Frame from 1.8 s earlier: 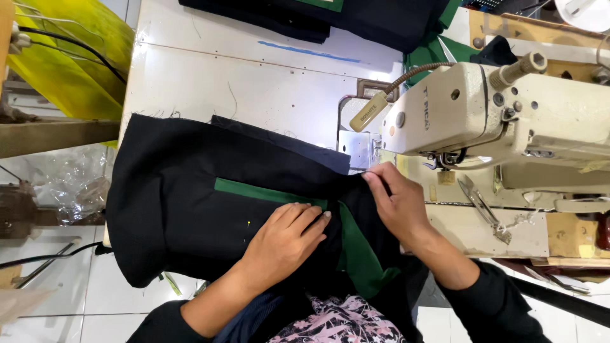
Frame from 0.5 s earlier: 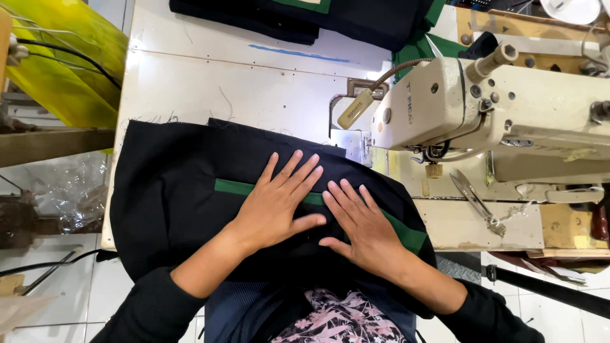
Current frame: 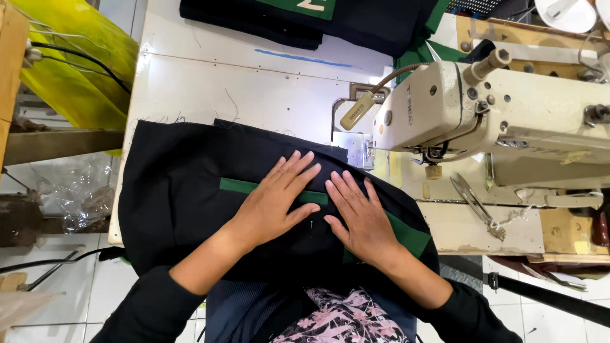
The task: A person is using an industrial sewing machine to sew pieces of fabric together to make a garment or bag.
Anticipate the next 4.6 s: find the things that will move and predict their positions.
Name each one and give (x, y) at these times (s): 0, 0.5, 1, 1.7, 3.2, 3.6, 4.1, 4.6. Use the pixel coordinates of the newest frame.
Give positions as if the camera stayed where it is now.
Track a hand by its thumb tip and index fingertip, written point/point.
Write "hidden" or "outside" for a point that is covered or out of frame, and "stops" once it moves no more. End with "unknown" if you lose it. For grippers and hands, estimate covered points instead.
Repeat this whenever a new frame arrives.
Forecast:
black garment with green pocket trim: (276, 238) (266, 220) (263, 219) (259, 217) (268, 213) (266, 214) (282, 257) (288, 256)
left hand: (320, 210)/(320, 167) (247, 221)/(244, 199) (242, 201)/(236, 175) (236, 192)/(218, 141) (231, 165)/(218, 134) (230, 154)/(230, 131) (238, 189)/(252, 162) (278, 194)/(288, 173)
right hand: (326, 218)/(326, 183) (329, 222)/(319, 194) (329, 222)/(317, 194) (323, 219)/(314, 190) (329, 171)/(332, 156) (326, 161)/(333, 149) (378, 207)/(378, 204) (307, 226)/(328, 165)

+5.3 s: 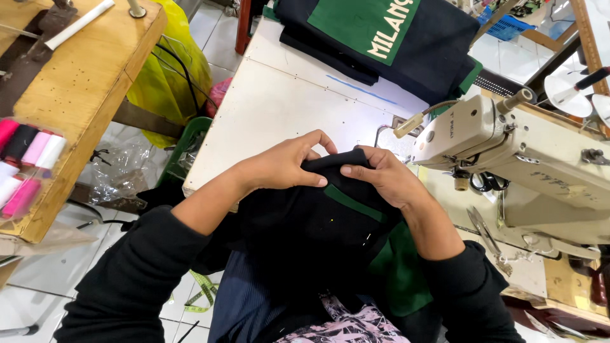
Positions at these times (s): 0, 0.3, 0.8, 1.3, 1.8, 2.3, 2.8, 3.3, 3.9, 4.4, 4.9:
black garment with green pocket trim: (329, 227) (329, 225) (331, 216) (329, 232) (274, 173) (295, 163) (300, 164) (289, 169) (495, 188) (309, 151) (304, 156)
left hand: (323, 185)/(334, 158) (322, 182)/(334, 157) (318, 169)/(322, 142) (291, 192)/(294, 189) (227, 100)/(215, 85) (309, 94)/(322, 65) (307, 137)/(304, 124) (312, 126)/(323, 119) outside (235, 146)/(246, 149) (279, 169)/(272, 136)
right hand: (338, 172)/(344, 172) (334, 168)/(341, 168) (356, 201)/(350, 167) (404, 235)/(403, 203) (359, 154)/(360, 147) (359, 159)/(362, 158) (356, 178)/(365, 182) (350, 180)/(354, 177) outside (239, 203)/(243, 182) (306, 207)/(291, 189)

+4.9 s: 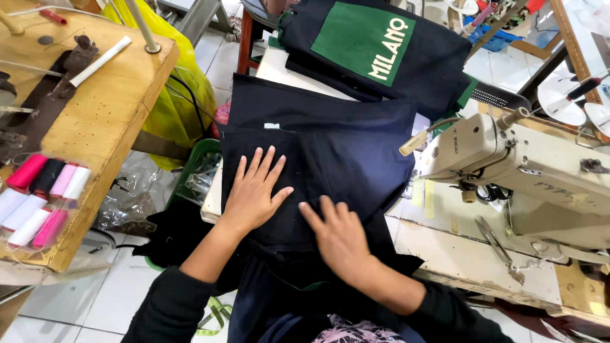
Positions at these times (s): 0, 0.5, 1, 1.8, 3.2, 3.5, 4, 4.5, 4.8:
black garment with green pocket trim: (315, 176) (317, 175) (317, 184) (314, 198) (308, 185) (306, 180) (306, 190) (297, 184) (302, 181)
metal thread snips: (496, 245) (496, 245) (496, 245) (496, 245) (493, 242) (469, 232) (301, 163) (290, 149) (302, 157)
left hand: (292, 190)/(283, 159) (304, 178)/(304, 151) (306, 177)/(306, 152) (349, 171)/(353, 150) (282, 138)/(279, 142) (278, 132)/(276, 136) (281, 139)/(276, 138) (275, 129)/(273, 131) (226, 95)/(231, 97)
right hand: (318, 226)/(303, 208) (307, 252)/(298, 216) (353, 239)/(357, 219) (390, 216)/(390, 196) (502, 255)/(502, 243) (479, 252)/(480, 230) (300, 172)/(296, 148) (287, 154)/(287, 145) (301, 165)/(297, 153)

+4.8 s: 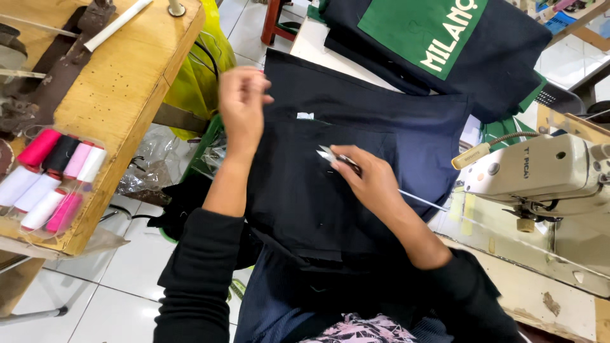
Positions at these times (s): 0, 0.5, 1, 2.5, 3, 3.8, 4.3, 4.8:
black garment with green pocket trim: (329, 186) (329, 186) (349, 194) (353, 206) (349, 211) (336, 240) (319, 222) (293, 240)
metal thread snips: (340, 160) (535, 262) (535, 273) stops
left hand: (257, 76)/(262, 79) (219, 155)/(225, 141) (295, 252)/(302, 244) (328, 248)/(322, 237) (309, 238)/(320, 227) (296, 206)/(292, 198) (251, 239)/(241, 228) (233, 257)/(231, 237)
right hand: (333, 164)/(330, 149) (531, 262)/(541, 254) (362, 265)/(360, 248) (333, 236)/(332, 231) (354, 215)/(332, 207) (325, 262)/(312, 191) (299, 135)/(281, 125) (262, 125)/(245, 124)

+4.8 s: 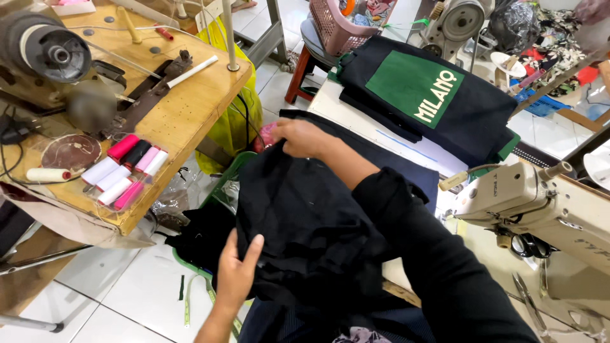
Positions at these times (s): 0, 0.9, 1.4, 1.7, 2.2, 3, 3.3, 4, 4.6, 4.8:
black garment with green pocket trim: (315, 205) (347, 176) (371, 164) (351, 159) (351, 159) (382, 169) (436, 160) (422, 162) (377, 195) (388, 204)
yellow-headed pin: (357, 184) (357, 184) (357, 184) (359, 195) (331, 206) (434, 222) hidden hidden hidden hidden
yellow-headed pin: hidden (327, 215) (327, 215) (327, 215) (324, 216) (429, 229) hidden hidden hidden hidden
left hand: (259, 238)/(257, 225) (315, 244)/(314, 242) (332, 216)/(340, 198) (333, 212)/(345, 189) (332, 208)/(346, 189) (360, 241)/(376, 232) (365, 241)/(382, 229) (369, 205)/(380, 191) (355, 169)/(365, 146) (358, 172)/(363, 151)
right hand: (290, 145)/(277, 143) (399, 210)/(393, 208) (363, 204)/(363, 198) (349, 205)/(351, 205) (330, 236)/(323, 230) (420, 241)/(423, 241) (486, 245)/(485, 243) outside (312, 285)/(321, 266) (325, 284)/(319, 284)

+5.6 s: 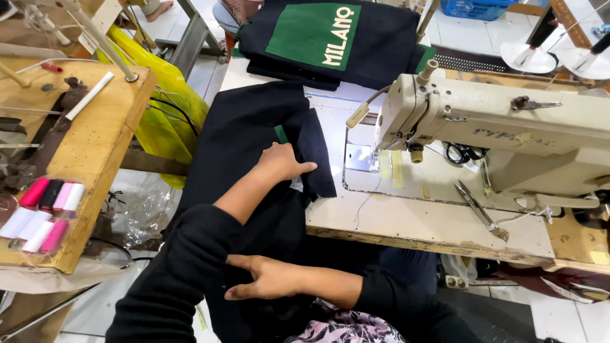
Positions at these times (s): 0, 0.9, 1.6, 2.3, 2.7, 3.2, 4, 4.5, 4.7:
black garment with green pocket trim: (253, 191) (222, 232) outside hidden hidden outside (238, 144) (290, 113) (297, 100)
left hand: (317, 165)/(290, 159) (198, 184)/(205, 154) (154, 219)/(159, 168) (314, 284)/(342, 227) (257, 254)/(261, 238) outside (314, 215)/(313, 177) (345, 211)/(358, 184) (344, 211)/(355, 187)
right hand: (225, 294)/(209, 262) (335, 217)/(328, 188) (317, 194)/(307, 173) (351, 272)/(343, 266) (343, 221)/(337, 215) outside (348, 278)/(345, 264) (421, 184)/(413, 171) (401, 179)/(397, 165)

